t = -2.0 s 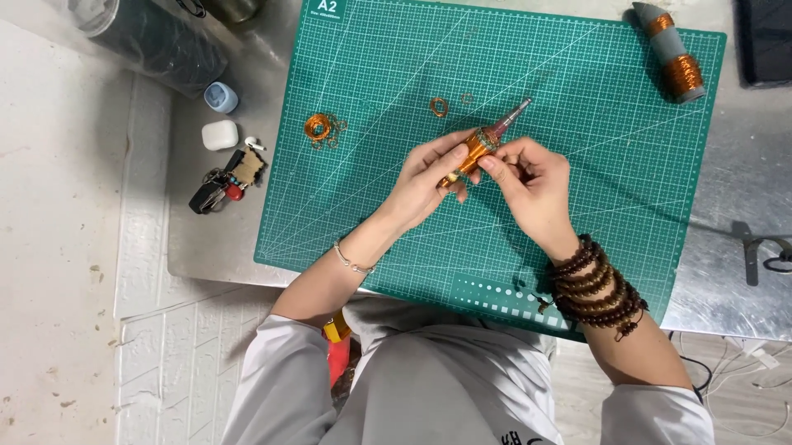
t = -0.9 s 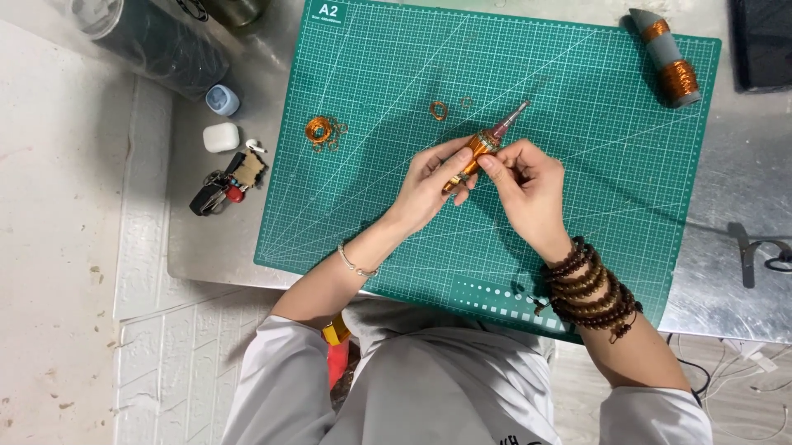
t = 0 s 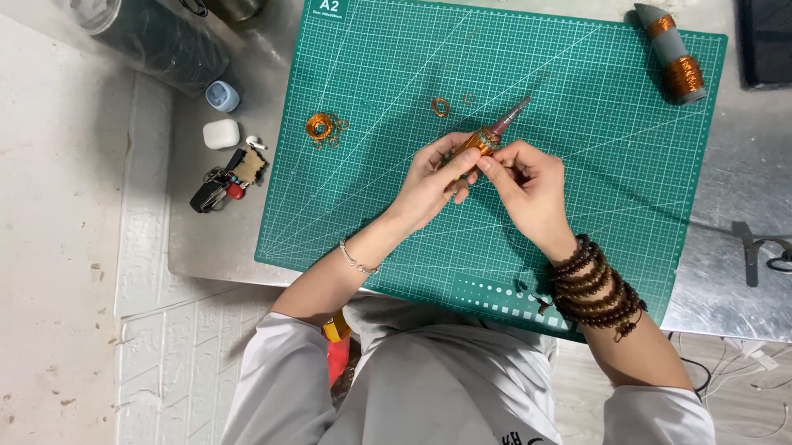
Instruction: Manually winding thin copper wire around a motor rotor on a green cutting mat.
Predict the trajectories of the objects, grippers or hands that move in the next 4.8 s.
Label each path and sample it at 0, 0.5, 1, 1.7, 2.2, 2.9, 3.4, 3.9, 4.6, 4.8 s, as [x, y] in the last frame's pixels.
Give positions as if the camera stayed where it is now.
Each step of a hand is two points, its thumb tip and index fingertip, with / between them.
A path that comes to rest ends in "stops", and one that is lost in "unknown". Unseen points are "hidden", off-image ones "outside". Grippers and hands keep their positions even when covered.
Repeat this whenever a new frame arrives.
left hand: [475, 155]/[486, 141] [463, 143]/[485, 136] [472, 153]/[489, 144] [467, 146]/[490, 134] [472, 156]/[494, 141] [468, 154]/[492, 140] [468, 152]/[493, 140] [474, 157]/[492, 141] stops

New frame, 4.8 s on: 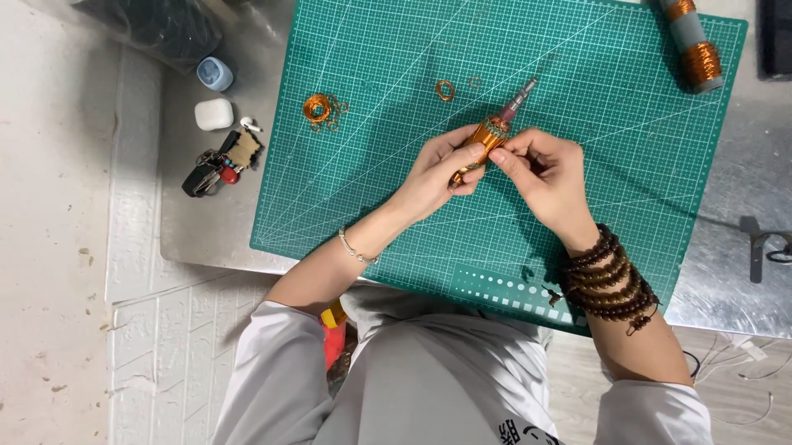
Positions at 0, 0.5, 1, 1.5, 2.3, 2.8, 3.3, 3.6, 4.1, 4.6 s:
left hand: [483, 150]/[502, 131] [474, 143]/[501, 128] [477, 143]/[496, 128] [473, 136]/[496, 123] [476, 145]/[501, 128] [469, 136]/[496, 127] [473, 142]/[497, 129] [469, 135]/[494, 123] [479, 145]/[497, 129] [472, 138]/[495, 128]

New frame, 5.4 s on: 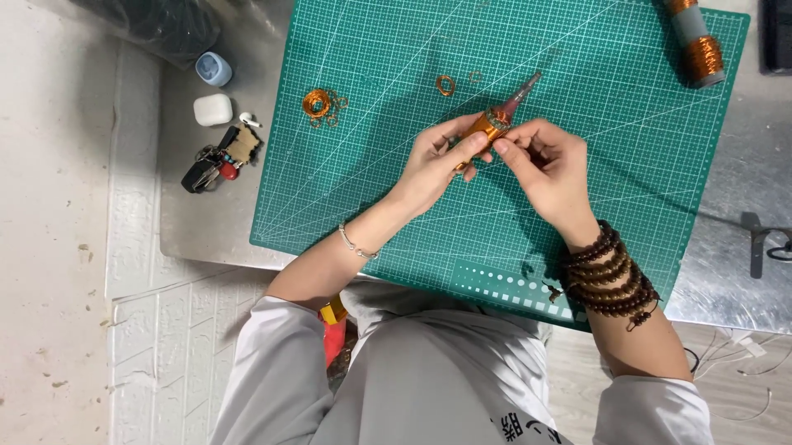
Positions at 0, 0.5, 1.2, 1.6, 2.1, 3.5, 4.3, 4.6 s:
left hand: [486, 138]/[494, 117] [473, 131]/[490, 122] [477, 134]/[493, 124] [474, 131]/[494, 124] [480, 137]/[496, 123] [481, 142]/[501, 125] [469, 131]/[498, 121] [482, 143]/[503, 127]

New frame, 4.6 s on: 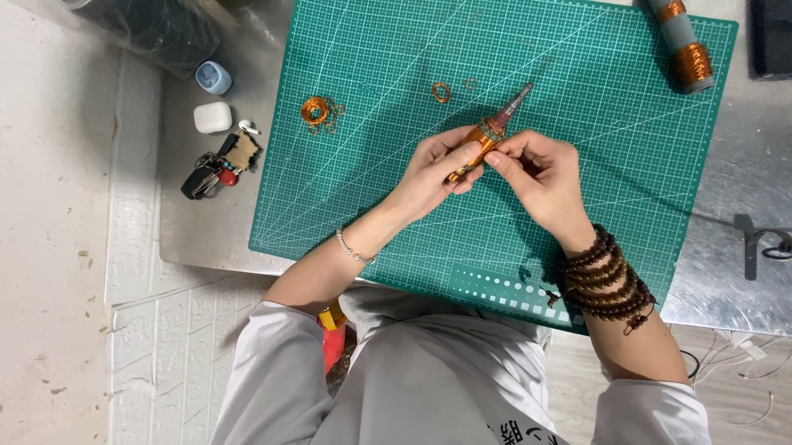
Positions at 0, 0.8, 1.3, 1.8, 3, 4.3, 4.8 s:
left hand: [478, 148]/[498, 132] [465, 135]/[490, 129] [473, 141]/[494, 128] [479, 143]/[488, 121] [468, 139]/[490, 126] [472, 142]/[493, 128] [478, 142]/[492, 123]

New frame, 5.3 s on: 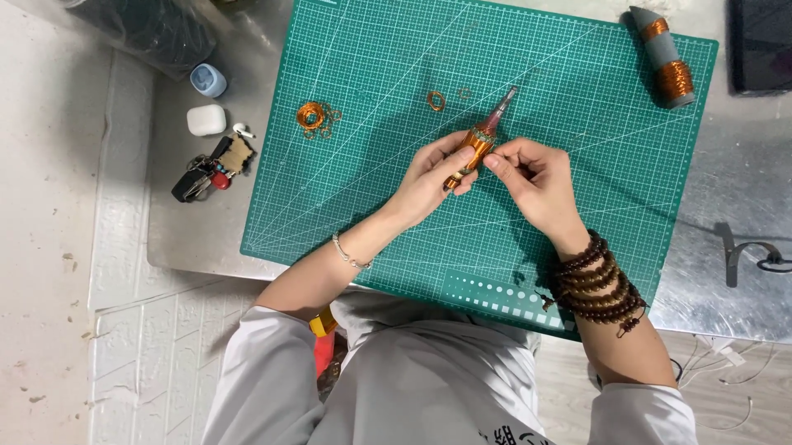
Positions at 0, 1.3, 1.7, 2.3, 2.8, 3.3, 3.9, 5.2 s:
copper-wound motor rotor: [478, 143] [479, 146] [480, 143] [476, 145] [475, 140] [480, 147] [476, 139] [438, 113]
left hand: [470, 153]/[489, 137] [476, 159]/[484, 129] [474, 156]/[482, 126] [475, 158]/[484, 135] [470, 152]/[480, 130] [477, 161]/[487, 138] [470, 153]/[482, 134] [431, 122]/[448, 104]
right hand: [486, 156]/[486, 166] [483, 160]/[484, 171] [484, 158]/[484, 171] [484, 156]/[482, 170] [489, 153]/[486, 154] [498, 167]/[495, 170] [518, 155]/[519, 159] [583, 127]/[583, 127]

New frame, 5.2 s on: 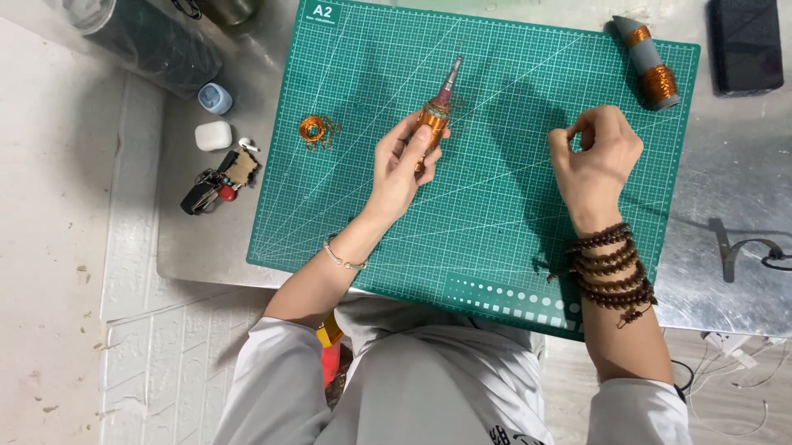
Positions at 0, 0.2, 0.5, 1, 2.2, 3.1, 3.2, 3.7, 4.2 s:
copper-wound motor rotor: [433, 121] [428, 116] [447, 131] [463, 141] [463, 143] [467, 149] [467, 149] [467, 148] [455, 139]
left hand: [427, 130]/[442, 112] [425, 127]/[435, 107] [448, 145]/[449, 119] [460, 155]/[462, 130] [464, 158]/[460, 127] [468, 161]/[465, 132] [469, 162]/[465, 132] [465, 161]/[466, 133] [452, 153]/[454, 126]
right hand: [574, 130]/[574, 130] [575, 126]/[569, 116] [483, 158]/[487, 126] [468, 163]/[472, 162] [477, 162]/[477, 161] [481, 165]/[482, 170] [483, 164]/[484, 169] [495, 163]/[496, 166] [519, 152]/[518, 155]

